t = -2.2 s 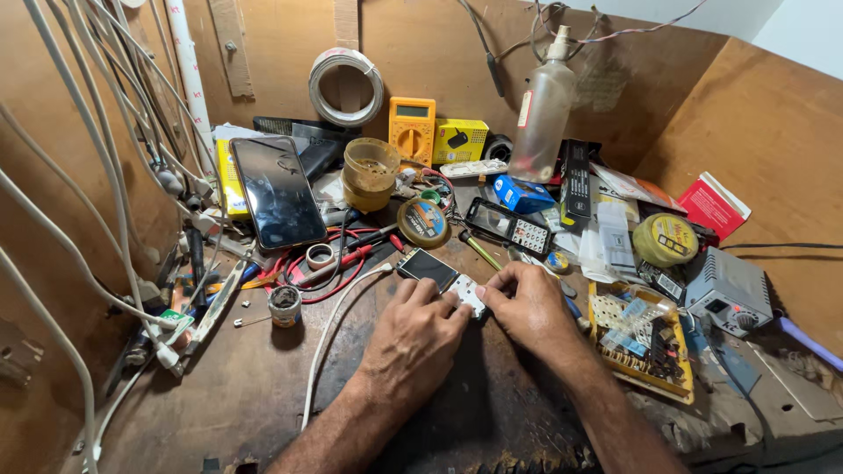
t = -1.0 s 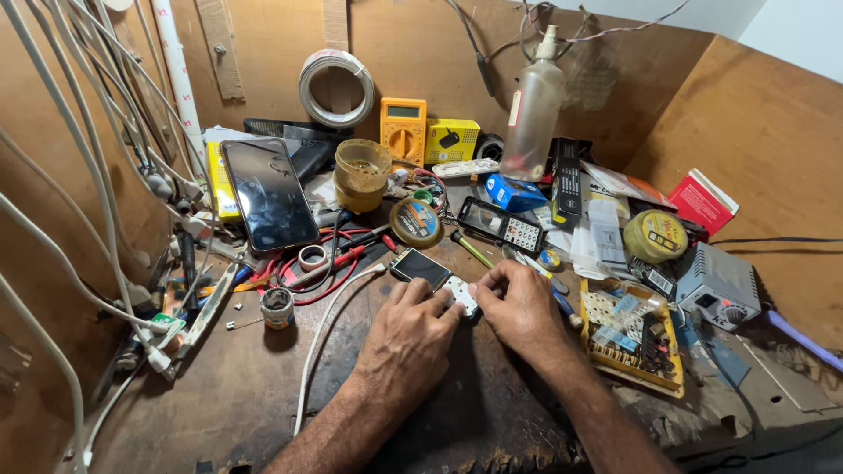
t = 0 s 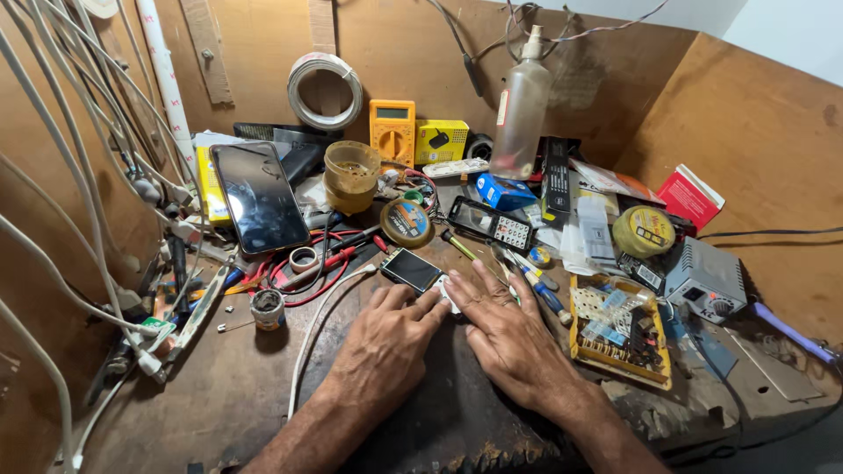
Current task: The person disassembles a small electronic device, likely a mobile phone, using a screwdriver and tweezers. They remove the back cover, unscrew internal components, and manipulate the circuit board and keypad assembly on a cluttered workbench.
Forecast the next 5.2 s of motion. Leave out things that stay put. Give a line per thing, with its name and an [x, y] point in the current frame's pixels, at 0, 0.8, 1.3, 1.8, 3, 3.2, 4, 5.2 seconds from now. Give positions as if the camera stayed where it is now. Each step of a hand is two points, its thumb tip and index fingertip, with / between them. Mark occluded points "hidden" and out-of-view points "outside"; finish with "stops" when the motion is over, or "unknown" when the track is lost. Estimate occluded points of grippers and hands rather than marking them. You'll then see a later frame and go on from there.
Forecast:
left hand: [411, 343]/[442, 299] [419, 340]/[450, 300] [404, 346]/[446, 300] [399, 348]/[441, 304] [411, 296]/[414, 256] [412, 302]/[416, 265] [416, 299]/[421, 264] [419, 304]/[423, 265]
right hand: [474, 333]/[449, 280] [470, 328]/[449, 280] [469, 328]/[446, 281] [469, 328]/[446, 283] [442, 313]/[436, 281] stops

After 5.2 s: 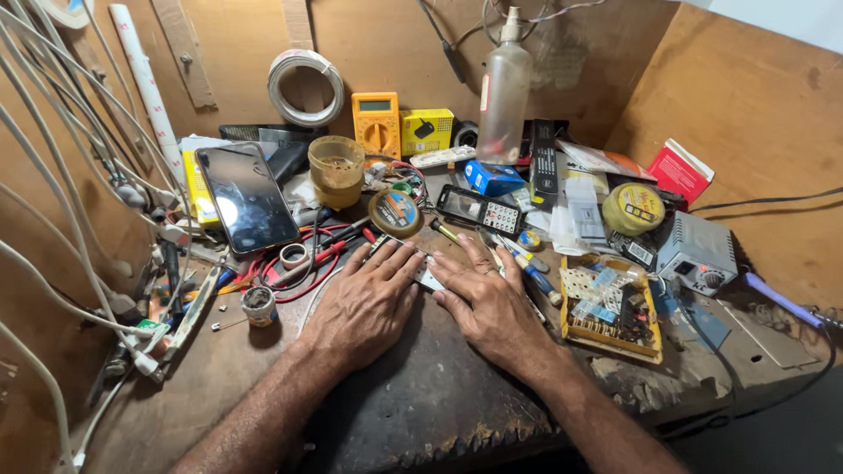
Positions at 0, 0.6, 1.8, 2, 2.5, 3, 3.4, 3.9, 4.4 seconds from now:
left hand: [415, 291]/[416, 253] [414, 290]/[416, 253] [416, 295]/[420, 264] [416, 296]/[420, 263] [415, 295]/[419, 262] [415, 296]/[419, 262] [414, 297]/[420, 262] [412, 295]/[415, 261] [421, 307]/[426, 282]
right hand: [435, 299]/[430, 269] [437, 298]/[429, 270] [473, 274]/[459, 253] [473, 277]/[459, 258] [471, 279]/[458, 264] [473, 280]/[459, 266] [468, 292]/[441, 276] [466, 296]/[436, 282] [464, 297]/[435, 283]

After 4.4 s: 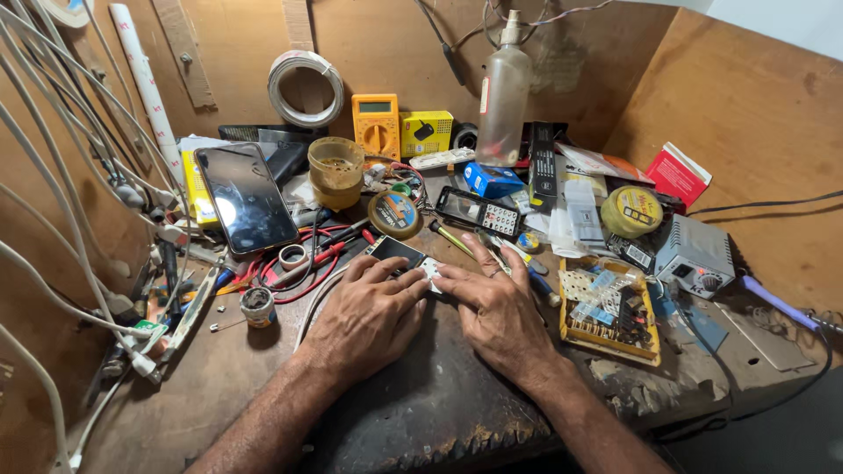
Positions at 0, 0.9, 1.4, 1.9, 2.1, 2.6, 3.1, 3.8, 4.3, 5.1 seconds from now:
left hand: [422, 308]/[427, 282] [431, 317]/[433, 285] [420, 311]/[426, 274] [409, 317]/[424, 278] [411, 312]/[422, 255] [413, 312]/[420, 252] [421, 313]/[427, 272] [424, 321]/[432, 288] stops

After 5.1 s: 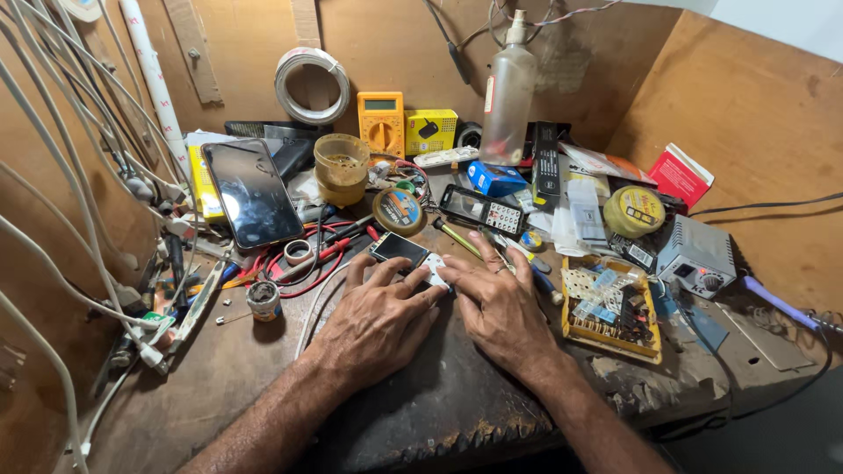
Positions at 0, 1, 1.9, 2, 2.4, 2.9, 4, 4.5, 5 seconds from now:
left hand: [434, 316]/[438, 290] [444, 312]/[432, 265] [442, 317]/[437, 271] [442, 318]/[439, 274] [442, 320]/[440, 282] [443, 321]/[437, 280] [445, 323]/[437, 287] [449, 320]/[431, 265] [443, 312]/[421, 256]
right hand: [459, 295]/[440, 274] [459, 301]/[441, 272] [468, 295]/[446, 273] [468, 295]/[446, 273] [471, 296]/[446, 274] [465, 295]/[442, 272] [467, 298]/[442, 266] [466, 287]/[448, 257] [474, 227]/[483, 188]

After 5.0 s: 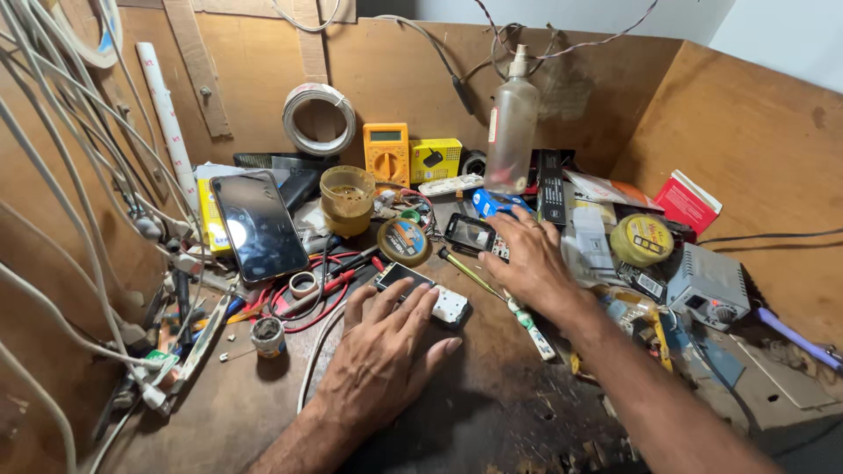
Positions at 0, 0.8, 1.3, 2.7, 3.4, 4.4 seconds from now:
black phone front cover with keypad: [482, 238] [502, 221] [400, 349] [421, 376] [394, 358] [384, 346]
small thin metal tool: hidden hidden hidden [478, 243] [495, 191] [414, 313]
left hand: [452, 346]/[430, 288] [444, 323]/[426, 272] [388, 316]/[391, 307] [453, 390]/[420, 327] [422, 366]/[386, 313] [410, 352]/[369, 305]
right hand: [483, 254]/[490, 216] [487, 249]/[514, 207] [475, 315]/[489, 292] [476, 249]/[478, 242] [507, 185]/[510, 179] [420, 314]/[425, 309]

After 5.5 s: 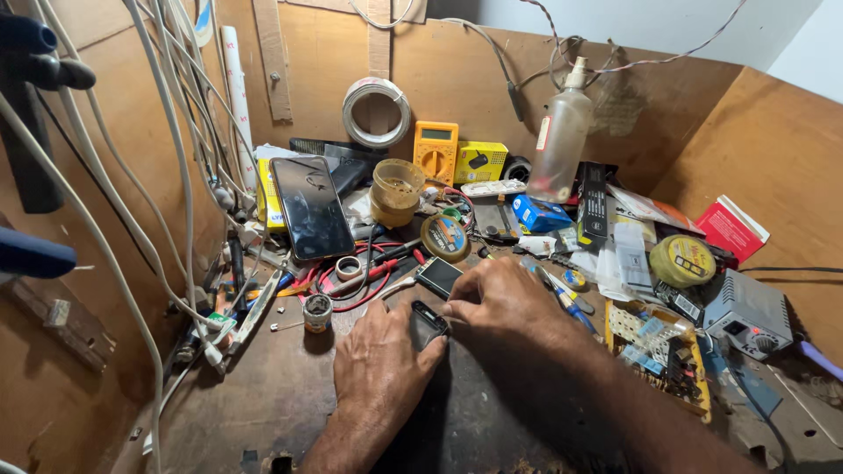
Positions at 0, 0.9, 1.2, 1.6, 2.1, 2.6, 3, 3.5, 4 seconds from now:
black phone front cover with keypad: [421, 337] [424, 336] [424, 336] [423, 335] [423, 335] [423, 335] [423, 334] [418, 332] [385, 355]
small thin metal tool: [443, 316] [445, 315] [446, 314] [445, 313] [447, 305] [443, 299] [436, 304] [519, 315] [509, 294]
left hand: [443, 344]/[408, 292] [443, 346]/[407, 293] [444, 345]/[408, 292] [444, 343]/[407, 296] [444, 343]/[409, 296] [441, 343]/[409, 294] [440, 345]/[409, 301] [436, 339]/[392, 299] [510, 298]/[507, 281]
right hand: [446, 311]/[454, 305] [449, 310]/[457, 319] [452, 310]/[458, 317] [454, 309]/[460, 315] [457, 301]/[458, 308] [432, 313]/[429, 305] [428, 327]/[437, 320] [503, 329]/[506, 333] [518, 293]/[521, 303]

